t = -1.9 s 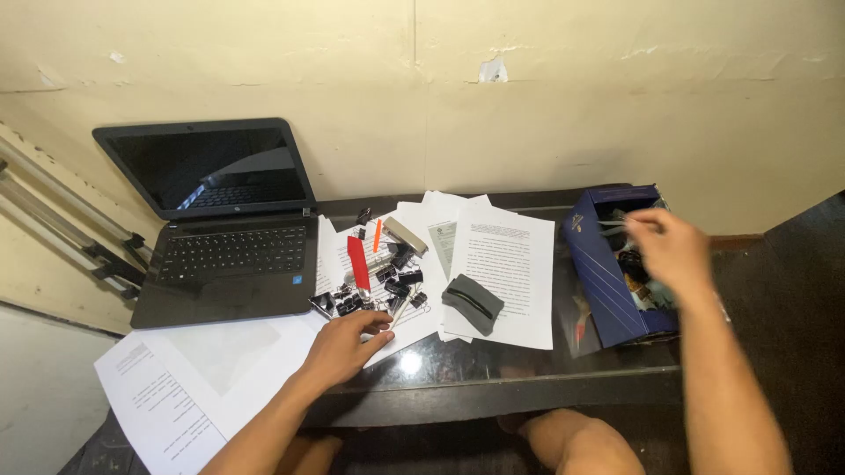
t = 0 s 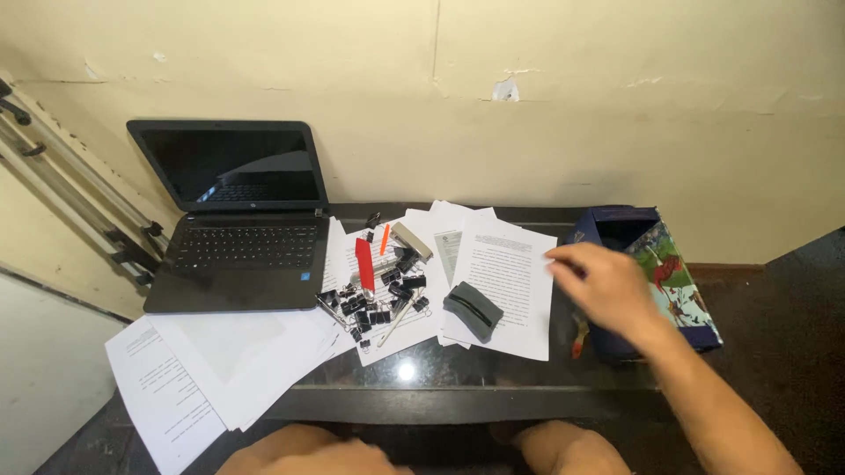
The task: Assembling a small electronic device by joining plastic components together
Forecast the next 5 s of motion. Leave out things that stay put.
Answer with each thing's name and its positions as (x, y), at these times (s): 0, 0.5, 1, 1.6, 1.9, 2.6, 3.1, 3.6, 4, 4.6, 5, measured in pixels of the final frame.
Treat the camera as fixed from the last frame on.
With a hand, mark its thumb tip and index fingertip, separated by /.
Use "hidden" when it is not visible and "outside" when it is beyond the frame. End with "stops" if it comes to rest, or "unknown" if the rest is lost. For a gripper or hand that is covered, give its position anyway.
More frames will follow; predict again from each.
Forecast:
folded grey cloth: (473, 310) (473, 310) (473, 310) (452, 305) (457, 306) (433, 301) (435, 315) (422, 311) (441, 311) (438, 309) (431, 305)
large black binder clip: (413, 281) (413, 281) (413, 281) hidden hidden (402, 300) (394, 312) (385, 306) (403, 322) (408, 314) (401, 302)
left hand: (348, 463)/(350, 460) (173, 328)/(169, 323) (343, 301)/(341, 296) (411, 290)/(409, 285) (399, 279)/(401, 281) (384, 299)/(388, 298) (379, 303)/(386, 308) (399, 317)/(389, 298) (406, 331)/(404, 311) (412, 330)/(412, 293) (406, 316)/(401, 303)

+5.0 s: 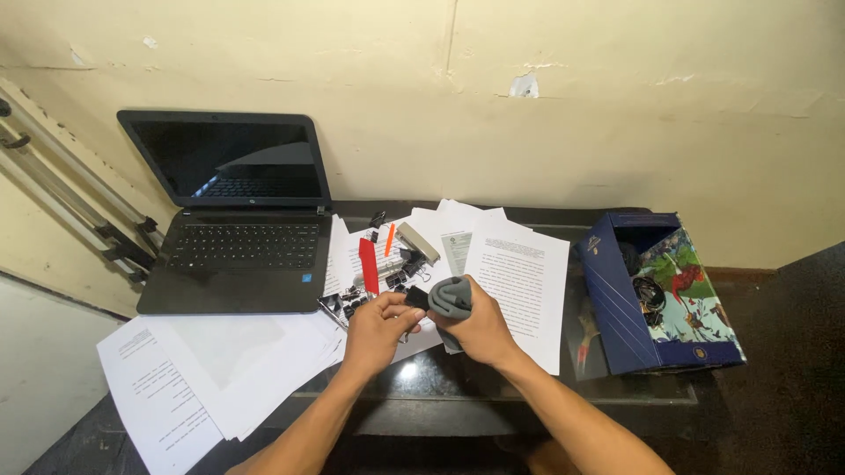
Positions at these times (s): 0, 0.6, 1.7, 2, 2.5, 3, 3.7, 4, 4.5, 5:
folded grey cloth: (450, 307) (454, 307) (446, 312) (442, 319) (445, 318) (444, 316) (443, 327) stops
left hand: (421, 315)/(416, 301) (399, 296)/(396, 283) (425, 316)/(422, 308) (418, 311)/(416, 305) (424, 312)/(420, 303) (421, 310)/(415, 302) (415, 312)/(414, 309) (417, 309)/(412, 302) stops
right hand: (429, 313)/(443, 296) (451, 285)/(447, 279) (433, 302)/(456, 294) (432, 314)/(450, 303) (432, 310)/(452, 299) (433, 310)/(447, 294) (434, 323)/(445, 310) stops

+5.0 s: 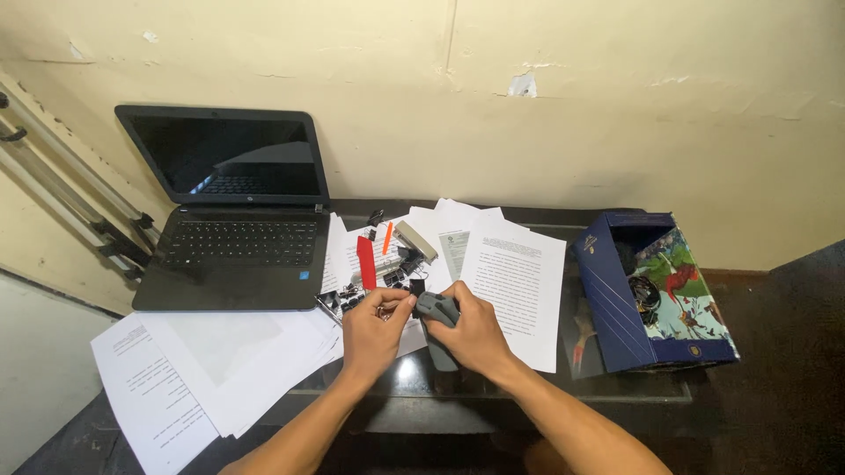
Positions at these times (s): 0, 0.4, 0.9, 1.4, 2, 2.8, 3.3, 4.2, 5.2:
folded grey cloth: (438, 325) (442, 323) (449, 321) (447, 318) (449, 314) (453, 317) (448, 314) (444, 308) (440, 307)
large black binder clip: (416, 292) (418, 296) (424, 302) (422, 303) (424, 305) (422, 305) (417, 302) stops
left hand: (412, 300)/(408, 296) (415, 305)/(413, 300) (423, 308)/(419, 303) (423, 310)/(419, 304) (427, 314)/(422, 308) (428, 315)/(417, 300) (414, 310)/(413, 295) (416, 316)/(414, 303) (409, 311)/(410, 300)
right hand: (428, 321)/(443, 304) (428, 319)/(448, 305) (435, 313)/(454, 301) (435, 309)/(453, 297) (438, 308)/(454, 296) (441, 302)/(452, 291) (436, 316)/(435, 286) stops

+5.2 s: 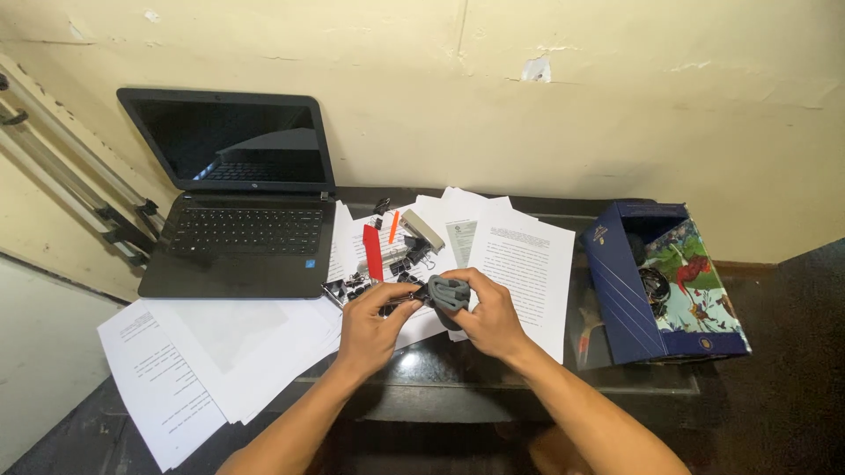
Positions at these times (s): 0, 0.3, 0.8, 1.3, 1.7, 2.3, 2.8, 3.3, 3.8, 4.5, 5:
folded grey cloth: (449, 297) (451, 295) (451, 297) (457, 294) (452, 305) (452, 304) (458, 307) (445, 304) (442, 306) (437, 311) (431, 312)
large black binder clip: (422, 294) (422, 296) (423, 296) (418, 292) (421, 290) (420, 287) (425, 293) (420, 304) (423, 311) (417, 295) (414, 292)
left hand: (418, 301)/(419, 290) (418, 301)/(419, 292) (417, 301)/(418, 290) (412, 297)/(408, 280) (413, 298)/(414, 285) (414, 293)/(415, 293) (423, 300)/(421, 306) (417, 303)/(416, 303) (419, 307)/(421, 311) (411, 297)/(413, 300) (407, 294)/(410, 298)
right hand: (440, 303)/(442, 279) (442, 301)/(443, 278) (441, 302)/(440, 278) (452, 302)/(451, 276) (444, 305)/(450, 275) (443, 305)/(450, 275) (446, 303)/(453, 276) (443, 311)/(436, 288) (441, 309)/(437, 291) (438, 316)/(429, 296) (441, 320)/(427, 295)

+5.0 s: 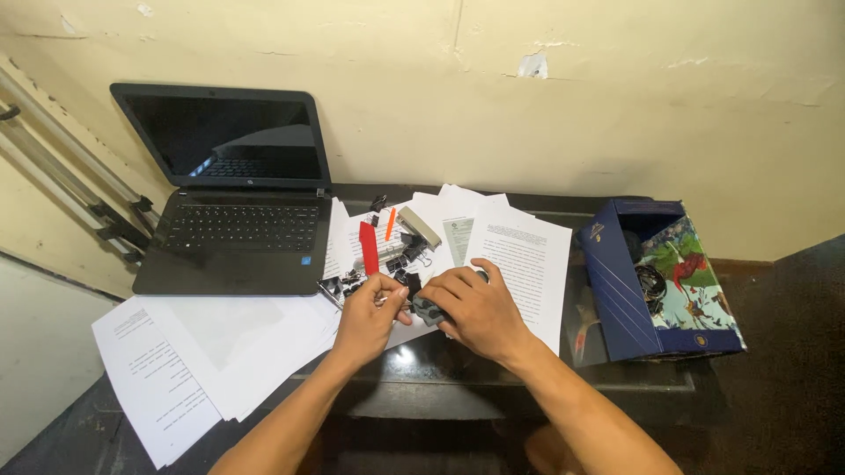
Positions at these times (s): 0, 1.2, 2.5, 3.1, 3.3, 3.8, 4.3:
large black binder clip: (411, 289) (408, 289) (410, 298) (409, 291) (413, 296) (408, 291) (424, 314)
left hand: (404, 291)/(407, 295) (401, 288)/(403, 294) (410, 297)/(407, 297) (404, 292)/(404, 293) (413, 296)/(410, 296) (404, 289)/(404, 293) (422, 305)/(419, 307)

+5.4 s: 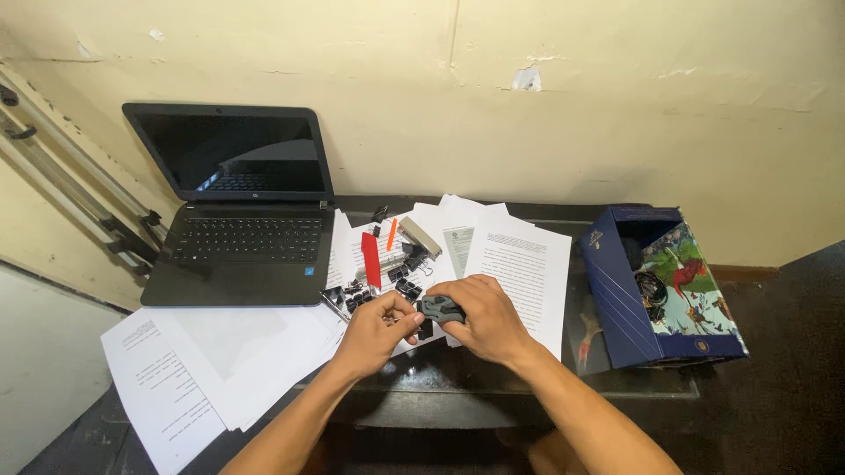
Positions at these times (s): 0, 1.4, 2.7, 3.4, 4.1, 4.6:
large black binder clip: (424, 326) (415, 310) (412, 311) (417, 313) (411, 304) (411, 306)
left hand: (421, 318)/(417, 317) (408, 318)/(408, 309) (406, 318)/(406, 307) (413, 320)/(414, 307) (403, 313)/(408, 302) (404, 314)/(408, 303)
right hand: (440, 320)/(432, 296) (429, 307)/(432, 284) (432, 328)/(429, 306) (431, 318)/(431, 295) stops

